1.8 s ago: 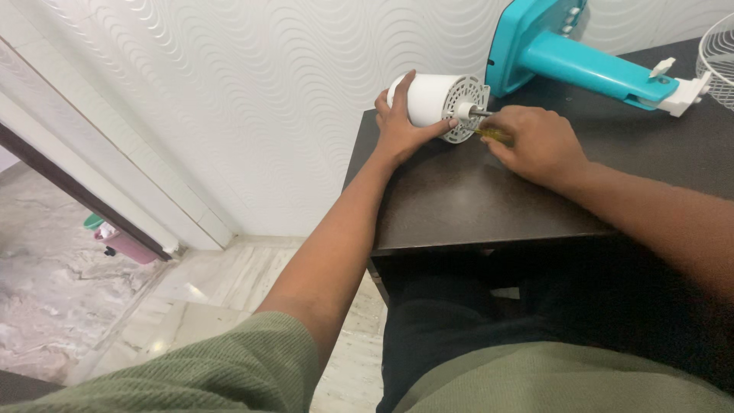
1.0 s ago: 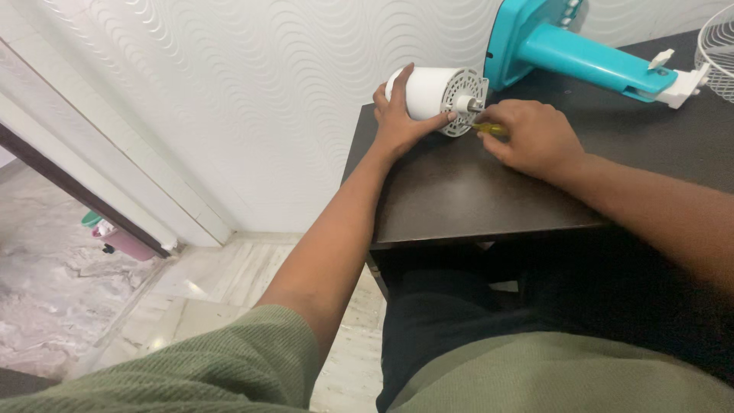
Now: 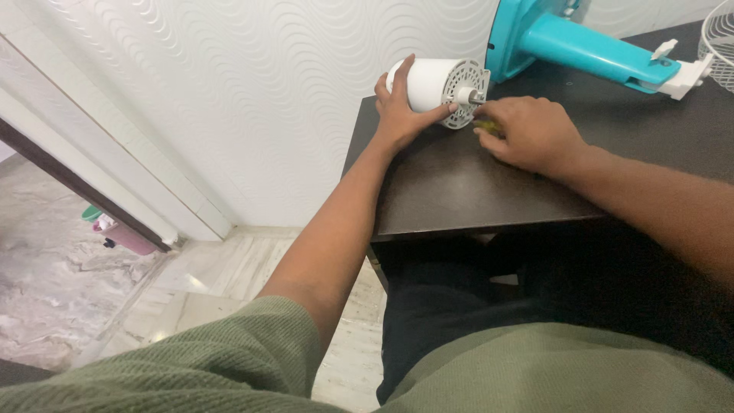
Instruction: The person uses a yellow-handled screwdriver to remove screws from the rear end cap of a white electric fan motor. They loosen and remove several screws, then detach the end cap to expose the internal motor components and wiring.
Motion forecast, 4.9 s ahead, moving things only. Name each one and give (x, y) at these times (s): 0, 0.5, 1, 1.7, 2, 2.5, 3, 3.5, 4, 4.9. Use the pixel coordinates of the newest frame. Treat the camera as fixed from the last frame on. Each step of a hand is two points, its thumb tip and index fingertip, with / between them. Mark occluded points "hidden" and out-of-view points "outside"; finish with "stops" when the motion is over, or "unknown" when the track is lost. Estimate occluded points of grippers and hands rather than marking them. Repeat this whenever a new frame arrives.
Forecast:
yellow-handled screwdriver: (487, 124) (491, 123) (496, 118) (487, 120) (485, 119) (486, 119) (487, 120) (489, 118) (503, 105) (492, 113)
left hand: (455, 111)/(409, 57) (454, 112)/(408, 58) (458, 113)/(413, 59) (459, 133)/(427, 58) (459, 130)/(472, 59) (456, 128)/(476, 59) (461, 125)/(478, 58) (467, 125)/(475, 54) (456, 125)/(469, 57) (459, 123)/(470, 56)
right hand: (481, 134)/(485, 119) (479, 131)/(493, 118) (483, 123)/(498, 117) (480, 132)/(493, 114) (480, 126)/(495, 122) (483, 128)/(489, 119) (486, 131)/(484, 113) (477, 127)/(488, 114) (485, 107)/(498, 102) (484, 116)/(487, 111)

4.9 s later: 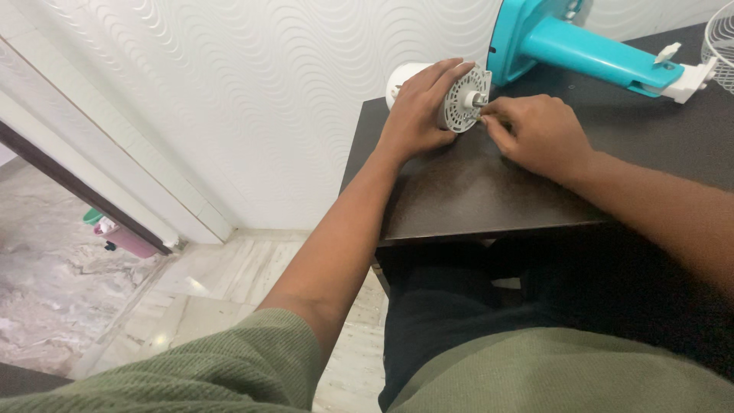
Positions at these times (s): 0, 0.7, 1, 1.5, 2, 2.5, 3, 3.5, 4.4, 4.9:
left hand: (462, 129)/(473, 63) (461, 127)/(471, 63) (461, 130)/(472, 64) (458, 136)/(472, 62) (465, 122)/(443, 61) (465, 114)/(432, 61) stops

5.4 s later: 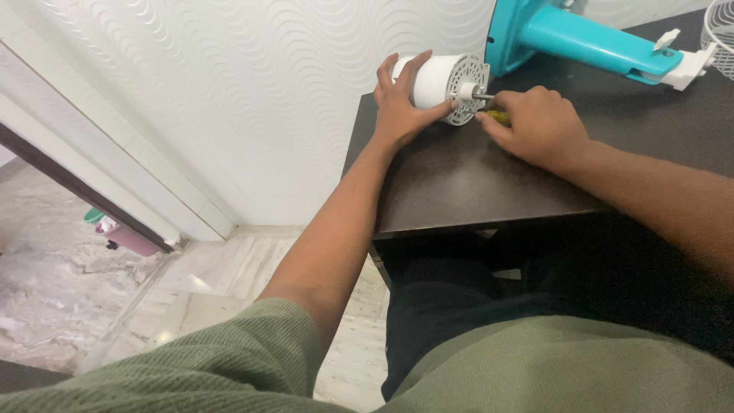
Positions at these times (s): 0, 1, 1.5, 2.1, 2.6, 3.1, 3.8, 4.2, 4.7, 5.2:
right hand: (485, 121)/(496, 113) (483, 121)/(489, 115) (486, 124)/(486, 116) (483, 129)/(488, 119) (479, 129)/(483, 123) (483, 128)/(489, 123) (483, 128)/(494, 122) (481, 130)/(488, 121) (486, 128)/(491, 119) (488, 131)/(485, 115)

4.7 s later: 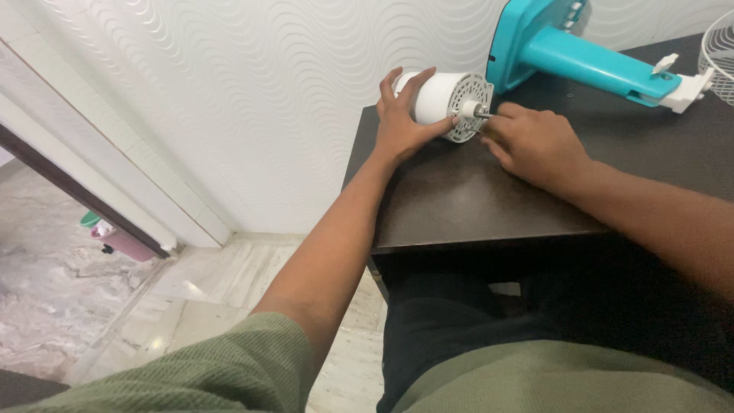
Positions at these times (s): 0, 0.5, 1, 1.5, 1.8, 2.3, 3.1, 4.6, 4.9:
left hand: (457, 126)/(430, 74) (460, 125)/(432, 74) (462, 128)/(432, 74) (458, 152)/(461, 71) (450, 149)/(462, 70) (450, 144)/(462, 70) (458, 138)/(458, 72) (465, 146)/(468, 76) (463, 145)/(467, 75)
right hand: (488, 144)/(493, 135) (490, 147)/(488, 131) (494, 147)/(488, 131) (494, 147)/(491, 132) (497, 144)/(489, 131) (495, 147)/(494, 130) (495, 129)/(501, 130) (486, 134)/(496, 126) (488, 136)/(496, 122)

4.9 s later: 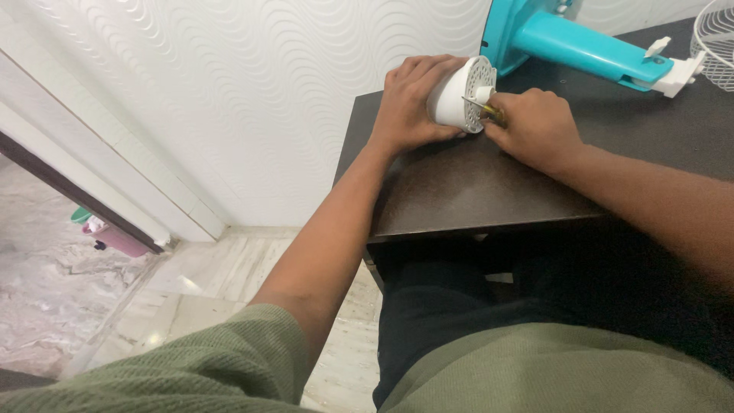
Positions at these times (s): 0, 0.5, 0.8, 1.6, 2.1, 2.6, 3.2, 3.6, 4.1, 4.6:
yellow-handled screwdriver: (489, 109) (478, 115) (479, 113) (488, 112) (490, 118) (488, 121) (515, 125) (597, 109) outside outside
left hand: (458, 134)/(461, 62) (461, 134)/(463, 63) (460, 132)/(462, 65) (454, 127)/(452, 64) (462, 132)/(462, 67) (464, 131)/(465, 65) (465, 134)/(467, 63) (467, 141)/(475, 58) (485, 139)/(503, 61) (483, 139)/(504, 62)
right hand: (483, 124)/(491, 110) (478, 124)/(485, 117) (479, 128)/(488, 115) (481, 125)/(493, 119) (485, 129)/(494, 118) (485, 132)/(495, 119) (503, 136)/(503, 126) (582, 124)/(585, 123) outside (715, 15)/(712, 13)

